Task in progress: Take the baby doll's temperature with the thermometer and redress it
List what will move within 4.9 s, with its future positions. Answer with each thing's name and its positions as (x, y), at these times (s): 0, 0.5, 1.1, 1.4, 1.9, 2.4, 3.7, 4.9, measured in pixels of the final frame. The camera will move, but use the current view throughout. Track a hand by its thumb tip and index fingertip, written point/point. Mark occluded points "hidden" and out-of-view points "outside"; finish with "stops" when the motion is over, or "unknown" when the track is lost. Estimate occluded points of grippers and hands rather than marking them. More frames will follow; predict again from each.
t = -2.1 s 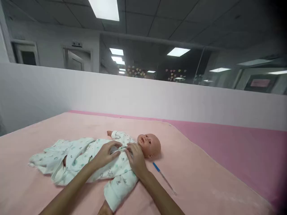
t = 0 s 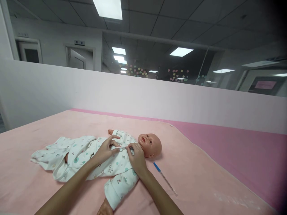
left hand: (120, 148)/(120, 139) (119, 146)/(121, 149) (107, 158)/(112, 149) (108, 156)/(112, 149) (107, 153)/(112, 150) (108, 152)/(111, 149) (107, 152)/(110, 151) (108, 156)/(111, 150)
right hand: (128, 147)/(127, 149) (128, 147)/(127, 149) (117, 147)/(118, 145) (116, 148)/(117, 149) (117, 147)/(116, 150) (117, 146)/(117, 149) stops

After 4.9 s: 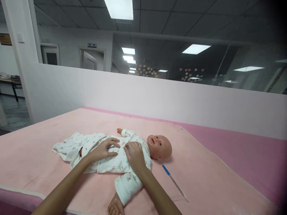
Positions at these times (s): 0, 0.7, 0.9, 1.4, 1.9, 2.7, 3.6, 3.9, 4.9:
glass thermometer with blue end: (175, 183) (176, 170) (218, 165) (166, 154) (175, 172) (177, 180) stops
left hand: (117, 154)/(120, 149) (118, 146)/(116, 149) (117, 144)/(117, 148) (117, 146)/(118, 148) (116, 144)/(117, 146) (140, 147)/(143, 148) (139, 142)/(140, 147) (137, 145)/(142, 143) (130, 148)/(131, 147)
right hand: (125, 146)/(124, 148) (182, 175)/(181, 177) (203, 159)/(192, 167) (178, 146)/(178, 159) (185, 179)/(181, 188) (149, 141)/(146, 145) (140, 148)/(137, 141) (141, 148)/(137, 141) (144, 146)/(139, 139)

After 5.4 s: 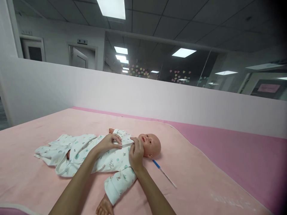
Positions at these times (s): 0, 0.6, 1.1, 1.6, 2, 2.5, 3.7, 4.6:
left hand: (123, 149)/(122, 146) (122, 148)/(121, 149) (118, 151)/(123, 147) (108, 150)/(109, 151) (109, 152)/(109, 151) (105, 150)/(107, 150) (122, 132)/(125, 135) (124, 133)/(126, 136)
right hand: (135, 144)/(130, 138) (134, 144)/(130, 139) (136, 144)/(131, 141) (136, 144)/(132, 141) (136, 144)/(132, 142) (136, 146)/(132, 143) (173, 178)/(171, 177) (129, 140)/(126, 143)

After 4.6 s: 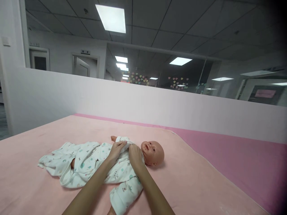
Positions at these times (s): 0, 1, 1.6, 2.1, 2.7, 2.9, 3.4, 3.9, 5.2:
left hand: (127, 141)/(129, 144) (122, 145)/(123, 144) (125, 151)/(124, 141) stops
right hand: (132, 148)/(129, 152) (132, 151)/(129, 151) (157, 141)/(153, 142) (160, 147)/(155, 141) (159, 148)/(155, 143) (160, 147)/(157, 139) (160, 149)/(155, 149) (161, 149)/(155, 147) (160, 143)/(154, 145)

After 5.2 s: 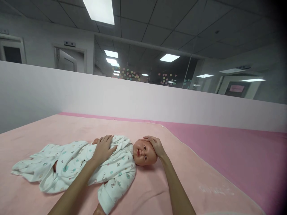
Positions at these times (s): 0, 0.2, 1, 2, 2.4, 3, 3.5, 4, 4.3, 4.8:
right hand: (148, 136)/(144, 138) (148, 136)/(143, 135) (149, 135)/(142, 140) (149, 135)/(143, 138) (148, 136)/(142, 137) (146, 140)/(142, 139) (146, 140)/(142, 139) (147, 141)/(142, 142) (146, 141)/(142, 142) (149, 138)/(148, 131)

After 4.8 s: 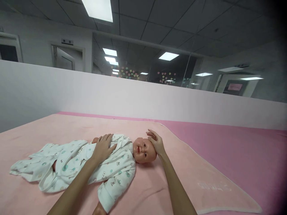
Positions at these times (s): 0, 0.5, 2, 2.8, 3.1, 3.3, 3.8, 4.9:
left hand: (115, 143)/(115, 135) (120, 146)/(118, 145) (114, 139)/(114, 141) (117, 143)/(121, 142) (117, 144)/(122, 142) (118, 144)/(122, 143) (118, 145)/(122, 143) (121, 147)/(120, 149)
right hand: (148, 137)/(148, 130) (128, 150)/(122, 147) (122, 153)/(118, 154) (120, 151)/(117, 148) (119, 152)/(117, 144) (119, 151)/(117, 144) (119, 150)/(118, 143) (137, 142)/(135, 145)

